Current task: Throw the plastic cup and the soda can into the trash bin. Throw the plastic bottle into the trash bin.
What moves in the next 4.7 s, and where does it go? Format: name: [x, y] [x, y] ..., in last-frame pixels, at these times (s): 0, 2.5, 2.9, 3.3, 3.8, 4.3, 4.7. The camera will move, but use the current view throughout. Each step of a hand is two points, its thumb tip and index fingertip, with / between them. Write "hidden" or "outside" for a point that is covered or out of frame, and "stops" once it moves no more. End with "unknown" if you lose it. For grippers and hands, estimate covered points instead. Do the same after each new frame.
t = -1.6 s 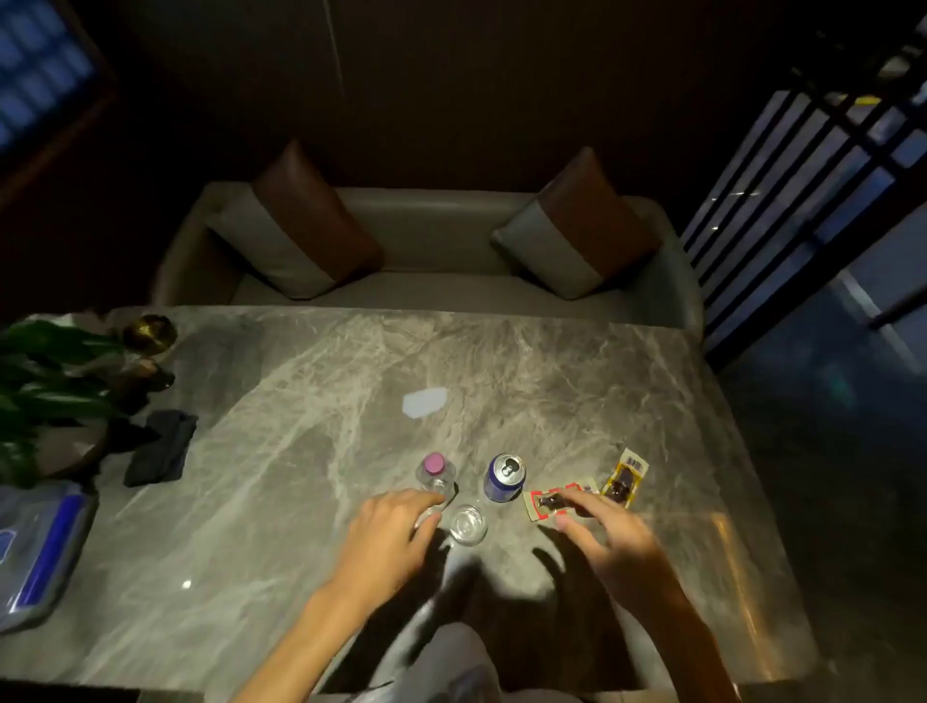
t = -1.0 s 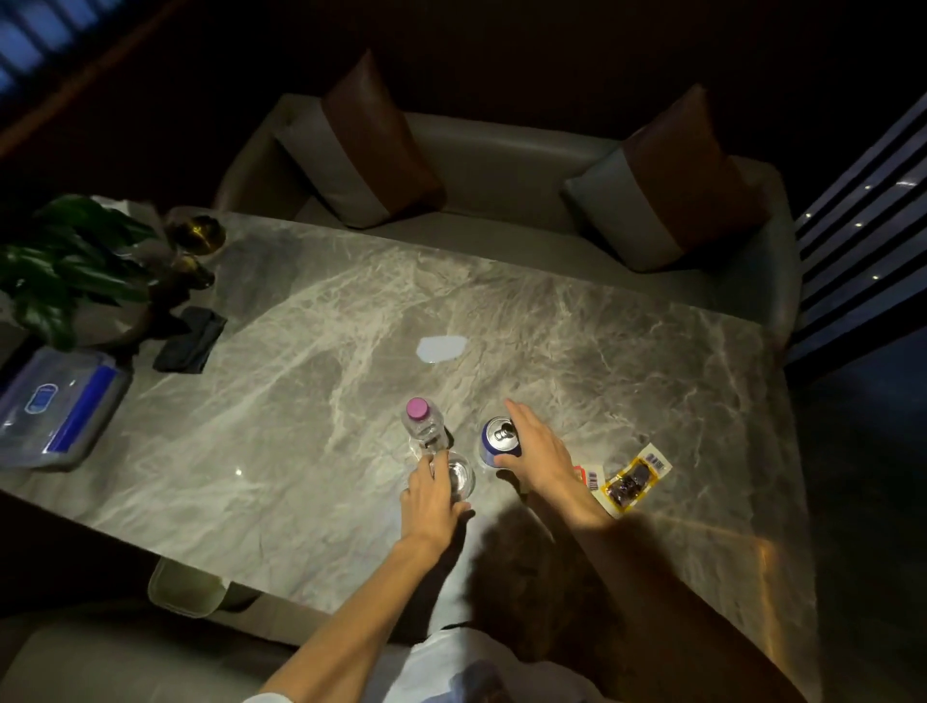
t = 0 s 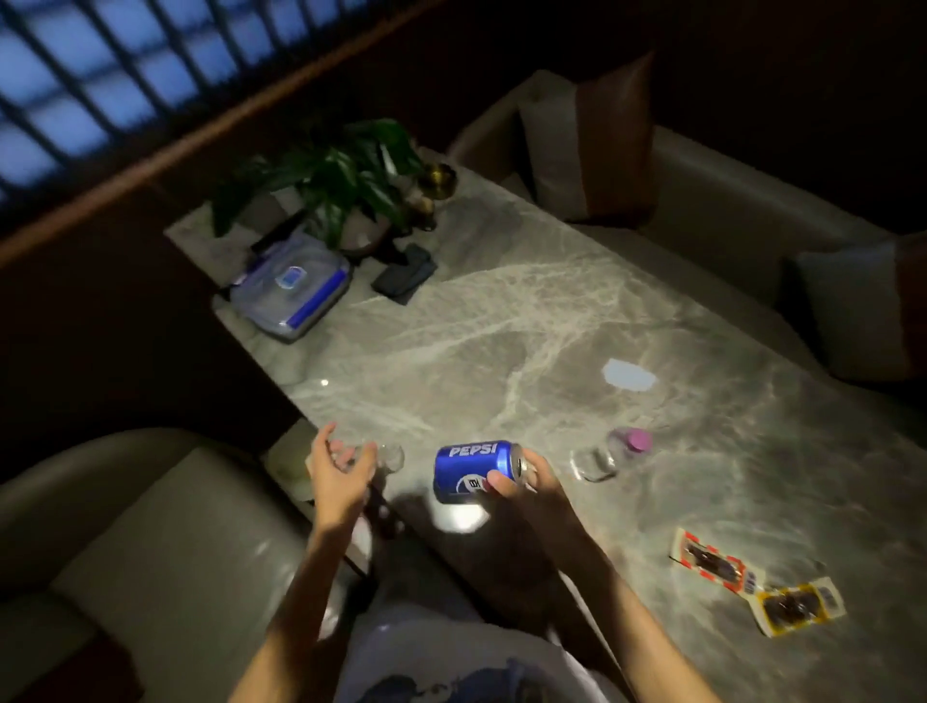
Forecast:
clear plastic cup: [368, 457] [299, 446] [299, 446] hidden hidden hidden hidden
blue Pepsi can: [479, 471] [332, 442] stops

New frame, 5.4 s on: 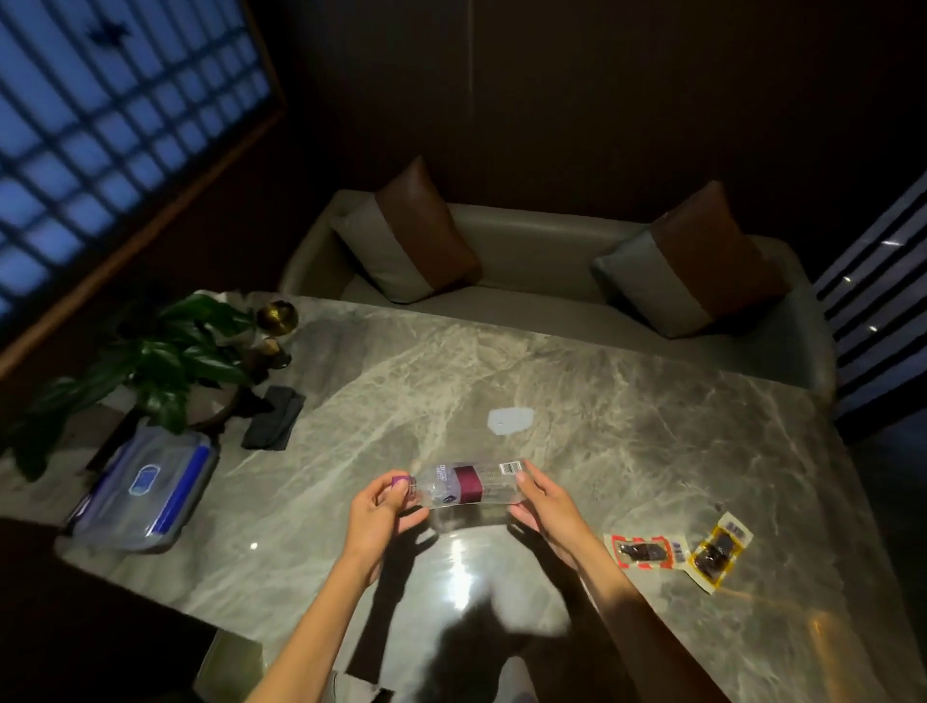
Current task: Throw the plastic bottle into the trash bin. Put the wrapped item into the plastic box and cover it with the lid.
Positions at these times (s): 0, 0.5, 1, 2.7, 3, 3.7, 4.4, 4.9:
plastic bottle with pink cap: [463, 484] [219, 560] outside hidden [176, 678] hidden hidden hidden
left hand: [403, 487]/[412, 481] [121, 624]/[138, 609] outside unknown
right hand: [515, 479]/[516, 462] [253, 523]/[262, 503] [55, 667]/[74, 645] unknown

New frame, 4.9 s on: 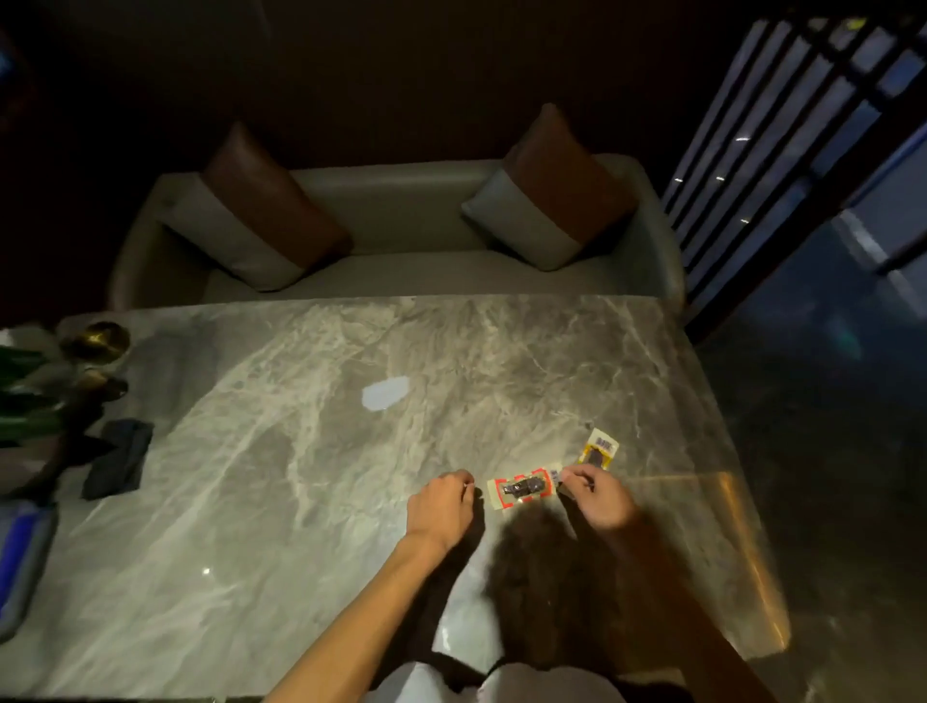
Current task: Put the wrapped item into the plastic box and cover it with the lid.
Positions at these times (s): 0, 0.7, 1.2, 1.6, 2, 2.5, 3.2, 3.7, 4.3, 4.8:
clear plastic box with blue latches: [20, 568] [20, 568] outside [24, 572] [195, 544] [387, 538] [396, 553] [395, 541] [392, 559] [386, 564]
clear lid with blue sticker: [13, 558] [13, 558] outside [18, 566] [194, 540] [388, 531] [398, 545] [398, 534] [398, 551] [390, 552]
left hand: [469, 483]/[472, 485] outside outside outside [75, 577]/[94, 597] [318, 559]/[322, 544] [369, 508]/[376, 509] [370, 497]/[366, 499] [374, 483]/[379, 498] [327, 578]/[340, 559]
right hand: [562, 480]/[559, 484] [106, 526]/[122, 524] outside/[12, 518] outside/[18, 522] [228, 539]/[231, 529] [443, 564]/[451, 581] [383, 607]/[387, 600] [384, 593]/[395, 579] [382, 613]/[379, 607] [445, 568]/[438, 562]

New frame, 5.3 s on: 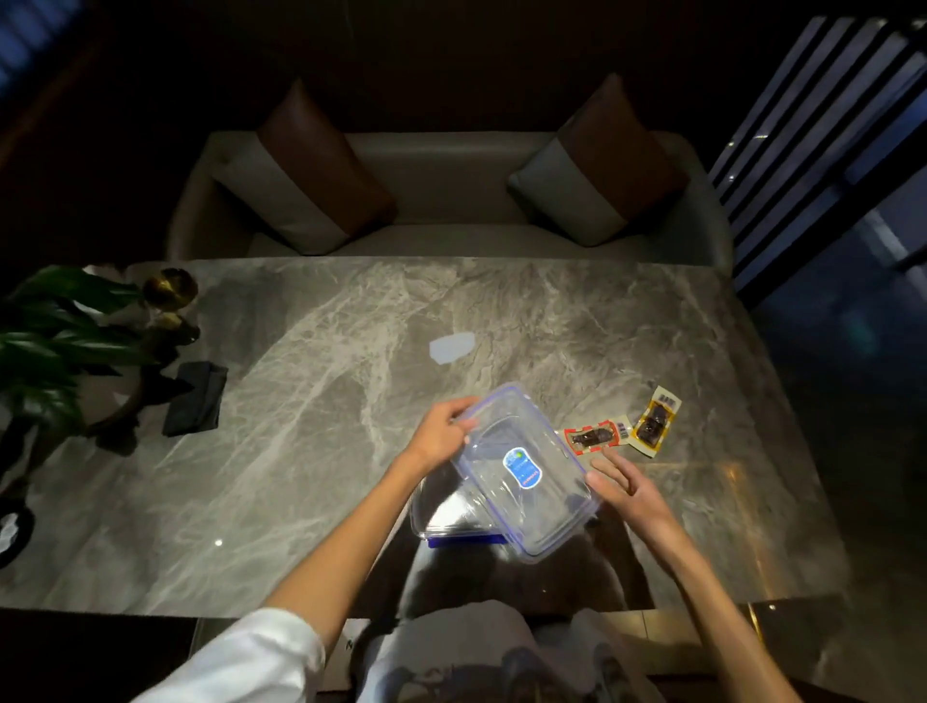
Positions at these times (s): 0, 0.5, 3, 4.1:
clear lid with blue sticker: [523, 470] [588, 502] [527, 495] [527, 495]
yellow wrapped snack: [655, 422] [655, 422] [596, 403] [441, 495]
left hand: [473, 424]/[479, 403] [428, 518]/[405, 481] [594, 414]/[592, 408] [395, 497]/[402, 494]
right hand: [582, 477]/[587, 456] [629, 528]/[626, 520] [609, 416]/[616, 409] [473, 481]/[479, 478]

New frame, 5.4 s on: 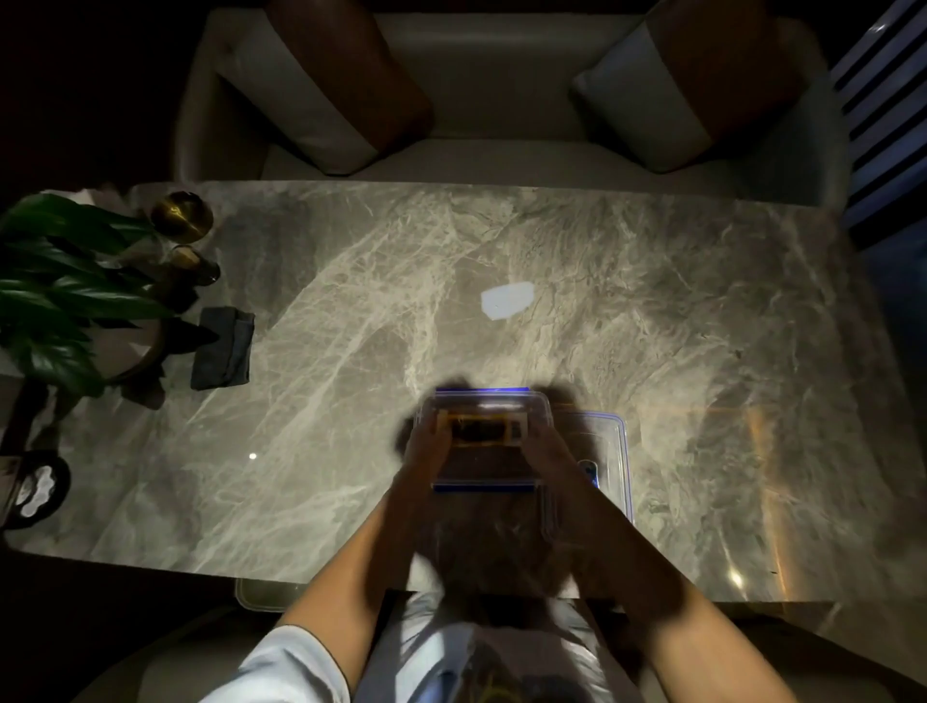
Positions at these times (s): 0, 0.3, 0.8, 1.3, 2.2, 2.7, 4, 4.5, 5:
clear lid with blue sticker: [591, 470] [591, 470] [591, 470] [591, 470] [586, 472] [631, 460] [482, 419] stops
left hand: [446, 421]/[446, 400] [444, 401]/[449, 387] [420, 414]/[420, 403] [443, 463]/[434, 433] [569, 452]/[573, 427] [604, 426]/[608, 390] [423, 437]/[417, 421] [433, 430]/[410, 406] [473, 396]/[461, 374]
right hand: [527, 431]/[524, 408] [524, 414]/[523, 399] [548, 429]/[550, 405] [533, 467]/[532, 433] [604, 539]/[611, 535] [638, 534]/[639, 514] [542, 441]/[531, 417] [544, 434]/[540, 415] [514, 425]/[510, 385]

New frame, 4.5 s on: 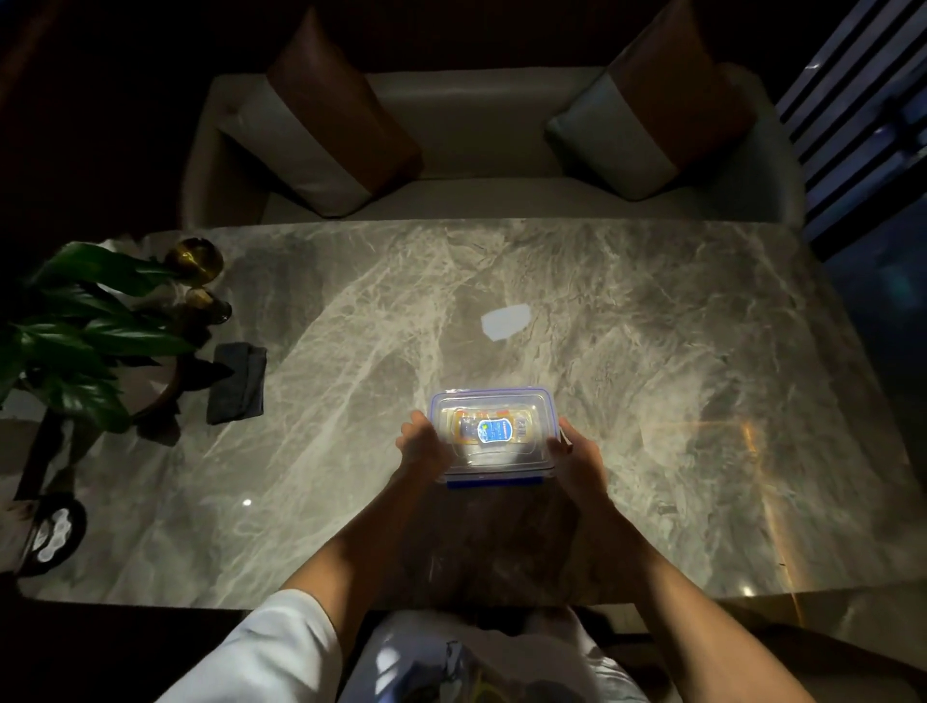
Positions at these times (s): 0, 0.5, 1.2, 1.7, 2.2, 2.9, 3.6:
left hand: [447, 447]/[424, 426] [483, 412]/[469, 393] [498, 401]/[496, 383] [480, 498]/[469, 467] [459, 477]/[466, 457] [477, 527]/[474, 474] [441, 451]/[418, 422]
right hand: [553, 443]/[548, 426] [523, 438]/[517, 400] [524, 435]/[520, 398] [508, 460]/[521, 405] [508, 455]/[520, 400] [506, 489]/[517, 430] [544, 439]/[573, 420]

